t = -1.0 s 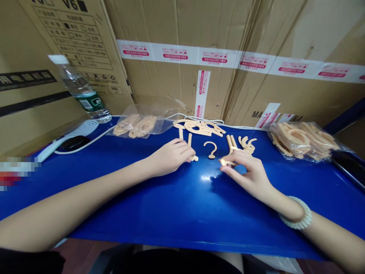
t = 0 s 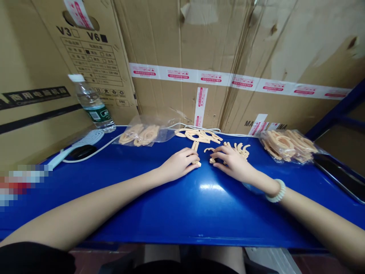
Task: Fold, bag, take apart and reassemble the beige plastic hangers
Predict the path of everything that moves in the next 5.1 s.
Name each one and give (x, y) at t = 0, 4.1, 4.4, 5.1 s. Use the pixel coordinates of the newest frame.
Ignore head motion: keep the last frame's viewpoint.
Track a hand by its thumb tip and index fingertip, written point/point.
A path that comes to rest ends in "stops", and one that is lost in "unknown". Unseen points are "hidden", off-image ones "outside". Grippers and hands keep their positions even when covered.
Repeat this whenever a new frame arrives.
beige folding hanger: (211, 137) (211, 137) (211, 137) (221, 132)
right hand: (213, 162)/(210, 157) (240, 145)/(237, 143) (225, 140)/(224, 138) (223, 131)/(223, 127)

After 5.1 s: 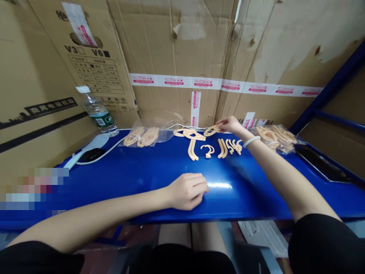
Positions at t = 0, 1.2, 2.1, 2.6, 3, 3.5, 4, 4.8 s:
beige folding hanger: (213, 130) (211, 165) (208, 157) (203, 157) (203, 166) (199, 180) (200, 183) (196, 174)
small beige hanger end piece: hidden hidden hidden hidden (231, 146) (226, 162) (232, 177) (252, 130)
left hand: (202, 191)/(207, 195) (204, 164)/(204, 159) (202, 158)/(201, 161) (194, 150)/(194, 156) (206, 162)/(206, 169) (209, 169)/(207, 176) (208, 170)/(206, 179) (210, 161)/(208, 173)
right hand: (216, 129)/(215, 126) (217, 155)/(214, 152) (215, 155)/(214, 154) (221, 155)/(222, 157) (217, 162)/(218, 160) (214, 166)/(211, 169) (220, 172)/(212, 176) (239, 139)/(235, 134)

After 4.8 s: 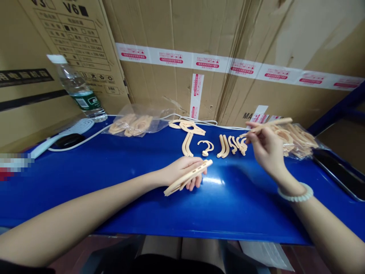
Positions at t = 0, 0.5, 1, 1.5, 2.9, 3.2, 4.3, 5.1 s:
beige folding hanger: (187, 177) (186, 171) (188, 169) (188, 168) (196, 159) (195, 158) (188, 153) (192, 156)
small beige hanger end piece: (269, 125) (246, 143) (240, 145) (240, 141) hidden hidden hidden hidden
beige curved hanger arm: hidden hidden hidden hidden (223, 149) (225, 152) (217, 143) (219, 145)
left hand: (207, 162)/(204, 175) (200, 154)/(204, 159) (199, 149)/(200, 153) (198, 147)/(201, 150) (203, 150)/(203, 163) (200, 146)/(199, 158) (191, 144)/(192, 152) (197, 151)/(197, 154)
right hand: (249, 135)/(244, 129) (249, 143)/(244, 135) (236, 146)/(234, 142) (236, 144)/(233, 140) (212, 168)/(206, 171) (212, 167)/(209, 173) (224, 148)/(218, 152) (208, 167)/(198, 157)

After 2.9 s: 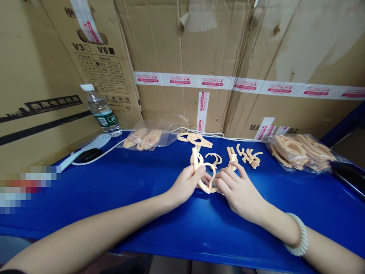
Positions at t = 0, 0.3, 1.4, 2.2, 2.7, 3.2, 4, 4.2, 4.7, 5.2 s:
beige folding hanger: (204, 174) (203, 173) (197, 168) (200, 170) (200, 168) (205, 167) (205, 182) (204, 182) (205, 182) (193, 180)
beige curved hanger arm: (231, 164) (233, 167) (224, 157) (227, 161) stops
small beige hanger end piece: hidden hidden hidden hidden hidden (220, 176) (235, 201) (235, 203) (234, 204) (236, 190)
left hand: (211, 165)/(211, 178) (208, 162)/(207, 173) (199, 159)/(200, 166) (205, 166)/(205, 168) (204, 163)/(205, 165) (204, 169)/(211, 164) (207, 179)/(208, 181) (208, 179)/(203, 185) (212, 178)/(204, 186) (204, 165)/(204, 173)
right hand: (221, 184)/(215, 186) (220, 182)/(218, 189) (231, 162)/(225, 165) (216, 182)/(206, 172) (215, 184)/(212, 182) (224, 173)/(216, 167) (217, 179)/(215, 188) (215, 180)/(218, 193) (217, 179)/(218, 191) (226, 169)/(223, 176)

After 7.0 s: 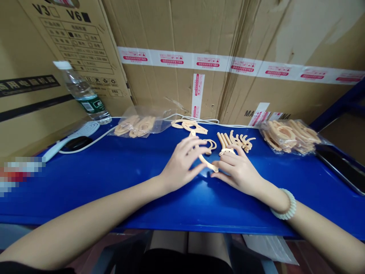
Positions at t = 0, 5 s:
beige folding hanger: (202, 158) (184, 144)
beige folding hanger: (194, 127) (202, 129)
beige hanger hook: (227, 152) (209, 144)
left hand: (205, 161)/(209, 152) (203, 130)/(207, 129)

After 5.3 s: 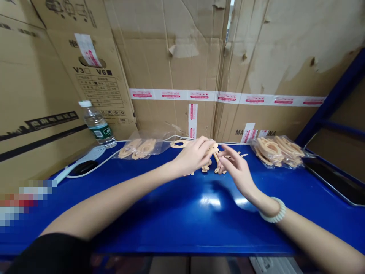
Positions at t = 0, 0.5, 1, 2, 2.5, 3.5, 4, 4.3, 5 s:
beige folding hanger: (212, 152) (202, 179) (200, 179) (196, 183) (192, 199) (190, 195) (188, 193) (188, 192) (187, 189)
small beige hanger end piece: hidden hidden hidden (225, 157) (223, 174) (231, 193) (239, 148) (240, 158) (228, 155)
left hand: (211, 153)/(215, 145) (198, 177)/(200, 176) (197, 174)/(196, 178) (201, 179)/(202, 187) (204, 187)/(204, 188) (205, 182)/(200, 195) (203, 179)/(206, 184) (202, 178)/(206, 181) (200, 170)/(205, 177)
right hand: (219, 157)/(218, 151) (208, 173)/(212, 181) (207, 176)/(211, 179) (211, 175)/(212, 171) (207, 182)/(207, 183) (212, 182)/(207, 187) (241, 154)/(238, 146) (242, 156)/(237, 149) (230, 162)/(227, 160)

